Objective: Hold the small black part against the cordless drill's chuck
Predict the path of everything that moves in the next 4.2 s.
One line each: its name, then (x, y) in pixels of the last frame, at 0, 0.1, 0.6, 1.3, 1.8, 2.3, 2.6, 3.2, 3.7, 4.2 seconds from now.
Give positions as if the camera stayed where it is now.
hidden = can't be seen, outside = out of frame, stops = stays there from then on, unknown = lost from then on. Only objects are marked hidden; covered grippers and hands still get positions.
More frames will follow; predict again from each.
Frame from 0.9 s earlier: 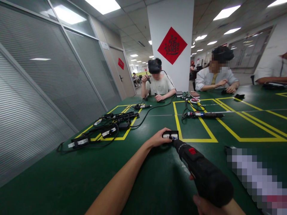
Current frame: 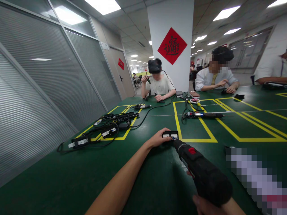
black and red cordless drill: (202, 171) (202, 171) (203, 170) (204, 169) (209, 164) (210, 165) (209, 164) (203, 169) (198, 173) (207, 167)

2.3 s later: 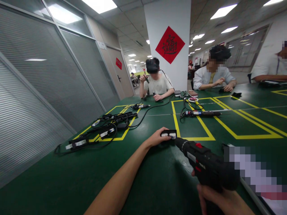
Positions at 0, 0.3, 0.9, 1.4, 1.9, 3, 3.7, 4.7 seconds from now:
black and red cordless drill: (207, 162) (206, 162) (200, 166) (195, 170) (204, 164) (203, 165) (202, 166) (205, 165)

